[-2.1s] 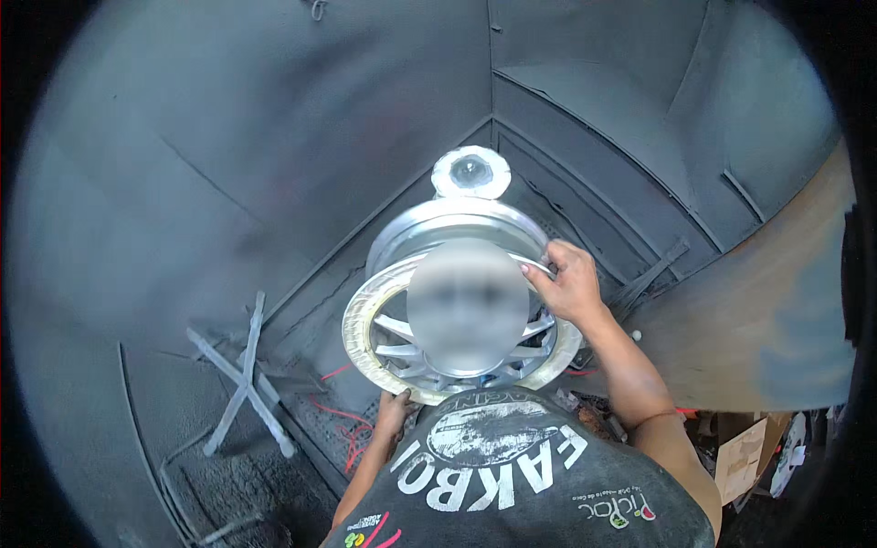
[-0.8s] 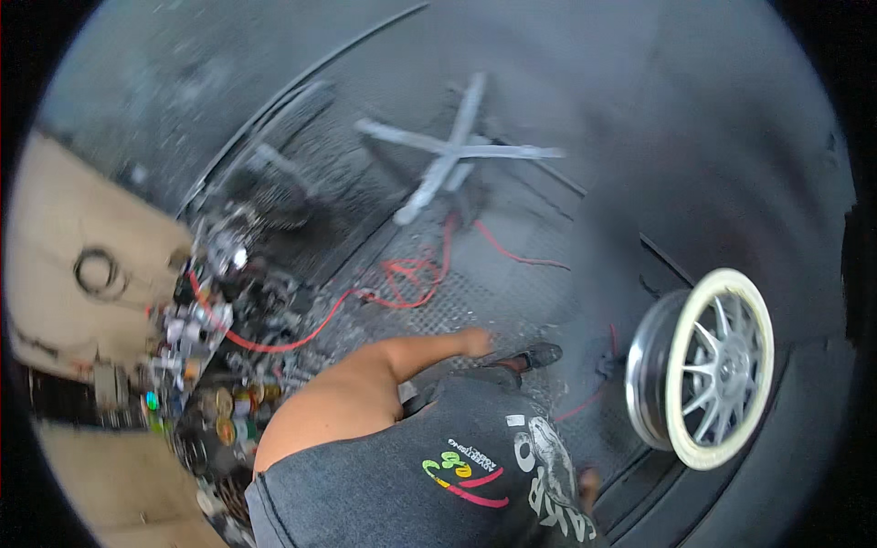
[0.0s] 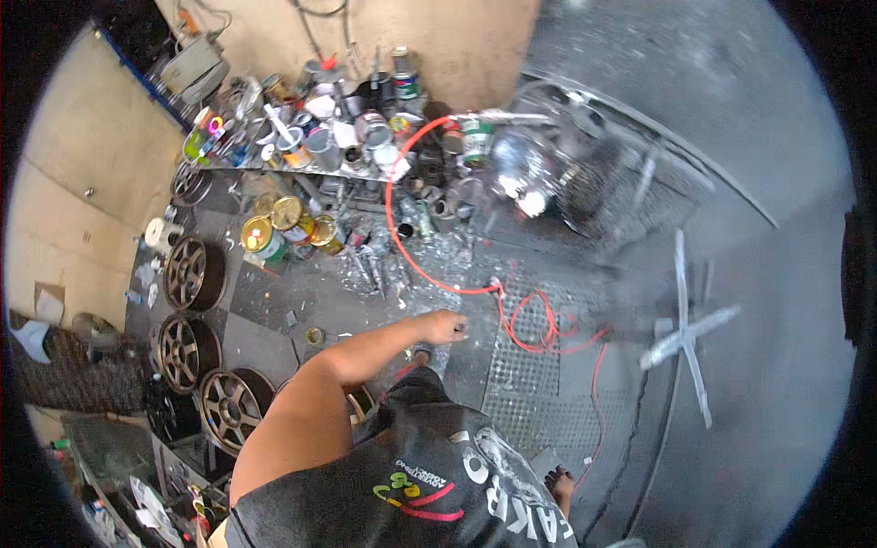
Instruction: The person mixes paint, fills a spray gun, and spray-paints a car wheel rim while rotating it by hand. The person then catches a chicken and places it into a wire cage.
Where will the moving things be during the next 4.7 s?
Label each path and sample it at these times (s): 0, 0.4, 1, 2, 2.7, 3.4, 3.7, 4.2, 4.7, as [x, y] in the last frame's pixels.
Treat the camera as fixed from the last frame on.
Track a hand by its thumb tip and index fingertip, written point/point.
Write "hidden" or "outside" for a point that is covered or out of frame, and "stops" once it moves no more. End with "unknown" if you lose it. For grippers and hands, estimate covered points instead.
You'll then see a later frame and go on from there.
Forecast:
spray gun with metal cup: [548, 121] [556, 113] [576, 180] [481, 256] [427, 249] [417, 243] [404, 235] stops
red air hose: [401, 247] [373, 170] [384, 209] [345, 290] [346, 297] [339, 309] stops
left hand: [468, 334]/[461, 326] [495, 123]/[475, 100] [521, 185]/[507, 165] [403, 295]/[401, 292] [362, 318]/[356, 318] [355, 327]/[351, 325] stops
right hand: [559, 460]/[556, 464] [529, 353]/[531, 353] [561, 245]/[559, 244] [493, 260]/[495, 256] [427, 254]/[428, 258] [434, 243]/[437, 245] [413, 257]/[418, 258] [395, 257]/[406, 257] [406, 256]/[413, 256]

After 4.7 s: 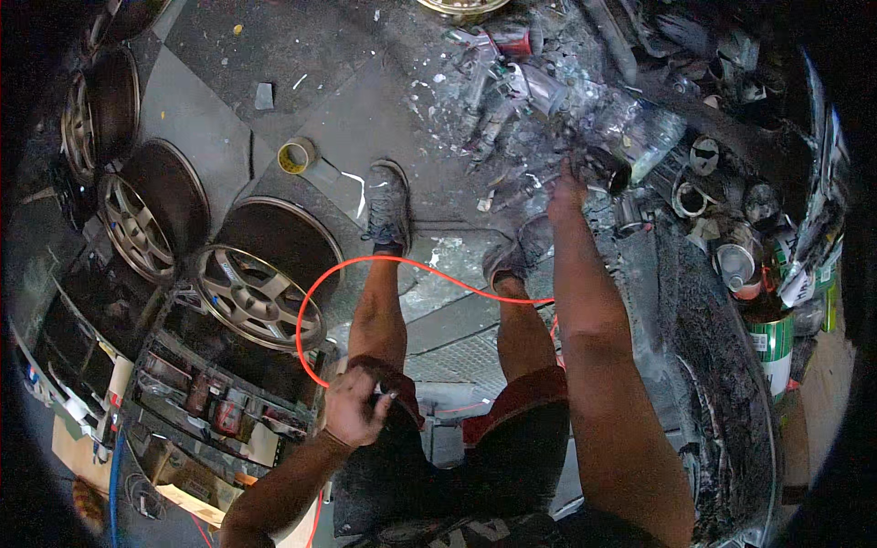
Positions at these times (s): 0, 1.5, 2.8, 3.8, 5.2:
spray gun with grey plastic cup: hidden [762, 363] [699, 520] outside [744, 431]
red air hose: [370, 258] [488, 535] outside outside outside
grey paint-stained rag: [565, 148] [753, 525] hidden hidden hidden
left hand: [389, 394]/[381, 378] [438, 536]/[436, 508] outside unknown
right hand: [562, 160]/[565, 162] outside/[751, 509] unknown

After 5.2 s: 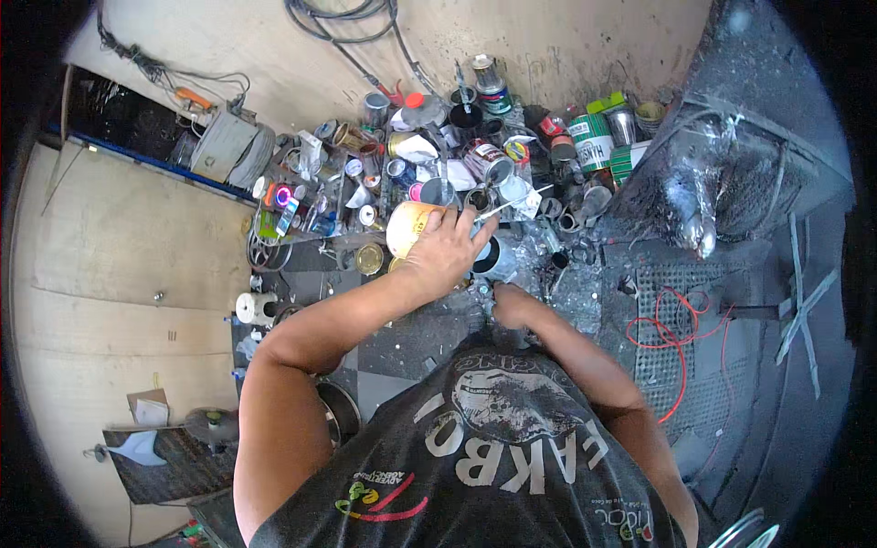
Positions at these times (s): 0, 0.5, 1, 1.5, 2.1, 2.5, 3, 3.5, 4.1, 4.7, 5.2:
spray gun with grey plastic cup: [491, 269] [485, 268] [469, 259] [513, 211] [538, 166] [562, 191] [537, 277] [514, 286] [511, 293] [510, 274] [490, 230]
red air hose: [681, 370] [665, 364] [627, 349] [644, 335] [596, 364] [607, 371] [659, 366] [694, 367] [698, 359] [664, 356] [634, 315]
orange paint can with stir stick: [428, 230] [420, 220] [407, 229] [458, 230] [496, 226] [506, 240] [472, 268] [464, 255] [460, 260] [451, 275] [431, 267]
left hand: [456, 267]/[491, 215] [456, 246]/[491, 213] [414, 258]/[385, 194] [465, 256]/[440, 191] [505, 259]/[475, 184] [520, 268]/[486, 193] [477, 298]/[469, 228] [481, 288]/[500, 222] [495, 282]/[529, 245] [467, 300]/[430, 243] [450, 288]/[426, 231]
right hand: [499, 307]/[499, 298] [483, 304]/[485, 292] [466, 298]/[470, 283] [530, 243]/[535, 227] [565, 180]/[574, 167] [587, 224]/[588, 206] [535, 314]/[534, 282] [527, 320]/[521, 304] [521, 326]/[518, 313] [513, 315]/[511, 297] [509, 250]/[512, 236]

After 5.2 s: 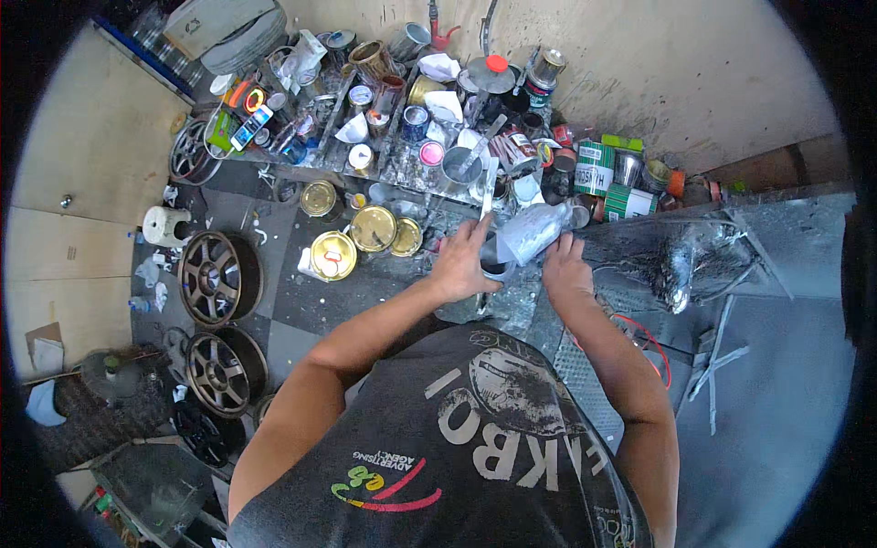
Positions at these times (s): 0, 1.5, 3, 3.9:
spray gun with grey plastic cup: [540, 233] [545, 306] [494, 244] [501, 294]
red air hose: [660, 352] [563, 343] [598, 343] [583, 354]
orange paint can with stir stick: [491, 260] [396, 146] [406, 131] [401, 144]
white paper cone strainer: [443, 105] [443, 105] [509, 198] [531, 278]
left hand: [496, 285]/[484, 213] [407, 172]/[388, 131] [470, 230]/[482, 225] [411, 169]/[392, 130]
right hand: [556, 261]/[561, 248] [512, 324]/[516, 310] [484, 264]/[489, 244] [496, 300]/[497, 285]

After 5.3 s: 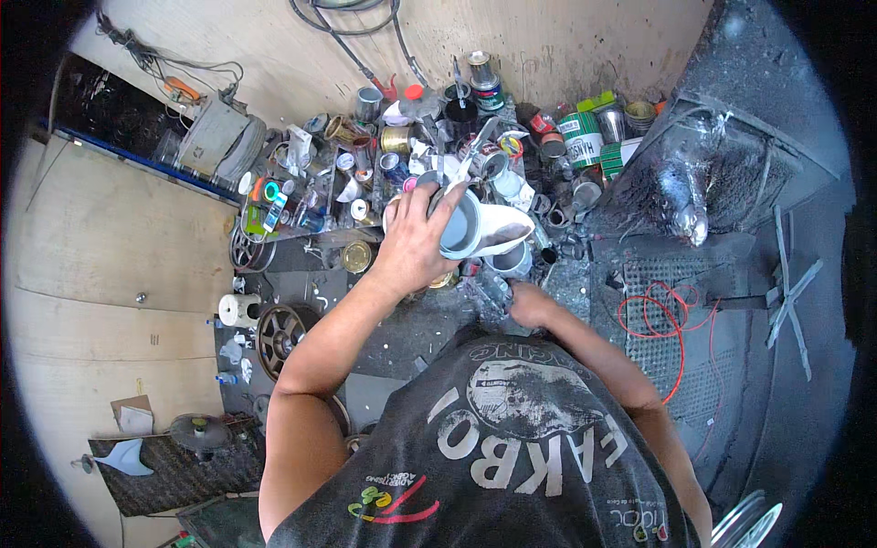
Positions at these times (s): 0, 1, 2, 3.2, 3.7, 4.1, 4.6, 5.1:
spray gun with grey plastic cup: [500, 277] [496, 286] [488, 284] [483, 294] [509, 300] [504, 297] [543, 317] [593, 338]
red air hose: [682, 349] [674, 352] [664, 342] [602, 348] [594, 348] [593, 338] [649, 351] [680, 389]
orange paint can with stir stick: [441, 222] [438, 201] [413, 183] [387, 195] [387, 199] stops
white paper cone strainer: [499, 229] [503, 246] [504, 240] [509, 261] [541, 272] [536, 262] [571, 283] [623, 306]
left hand: [454, 257]/[463, 184] [473, 233]/[512, 203] [452, 220]/[492, 182] [395, 199]/[364, 181] [388, 209]/[359, 194] [474, 277]/[478, 281] [515, 301]/[510, 303] [570, 320]/[569, 327]
right hand: [512, 303]/[508, 291] [511, 302]/[507, 284] [502, 300]/[505, 292] [482, 309]/[492, 295] [504, 318]/[515, 298] [497, 309]/[499, 304] [538, 336]/[543, 312] [583, 352]/[589, 329]

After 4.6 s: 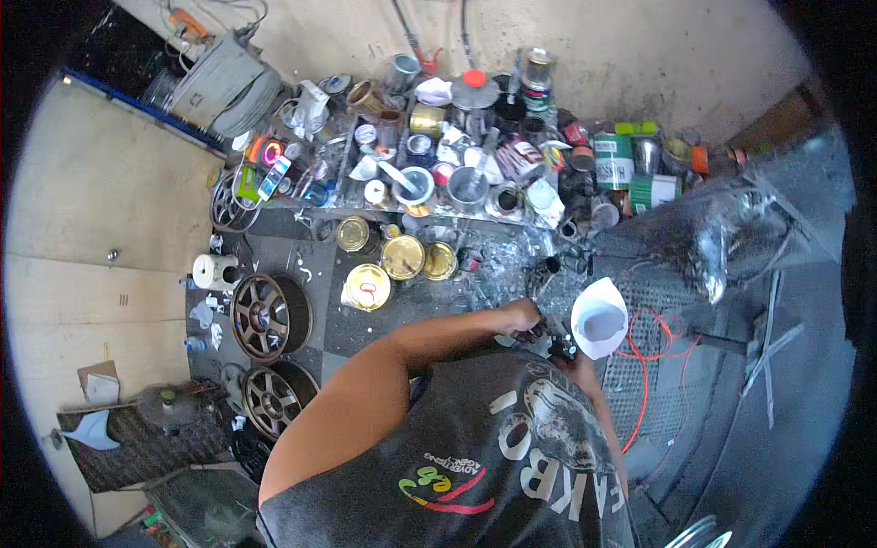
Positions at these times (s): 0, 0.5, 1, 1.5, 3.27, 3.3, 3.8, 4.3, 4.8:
spray gun with grey plastic cup: [563, 344] [609, 372] [684, 374] [763, 315] [749, 222] [749, 222] [749, 222] [749, 222] hidden
red air hose: [645, 384] [663, 419] [672, 325] [673, 391] [560, 254] stops
white paper cone strainer: [599, 318] [636, 348] [714, 359] [790, 317] [789, 209] [785, 212] [763, 248] [434, 154] hidden
left hand: [535, 322]/[528, 321] [588, 349]/[585, 356] [617, 346]/[615, 353] [447, 322]/[436, 320] [403, 313]/[397, 311] [403, 318]/[397, 317] [396, 368]/[393, 369] [375, 375]/[374, 379] [467, 456]/[466, 456]
right hand: [555, 361]/[562, 338] [598, 385]/[606, 363] [662, 383]/[665, 373] [748, 308]/[746, 307] [777, 235]/[781, 237] [776, 233]/[779, 235] [741, 257]/[747, 261] [442, 190]/[447, 183] [499, 318]/[503, 310]

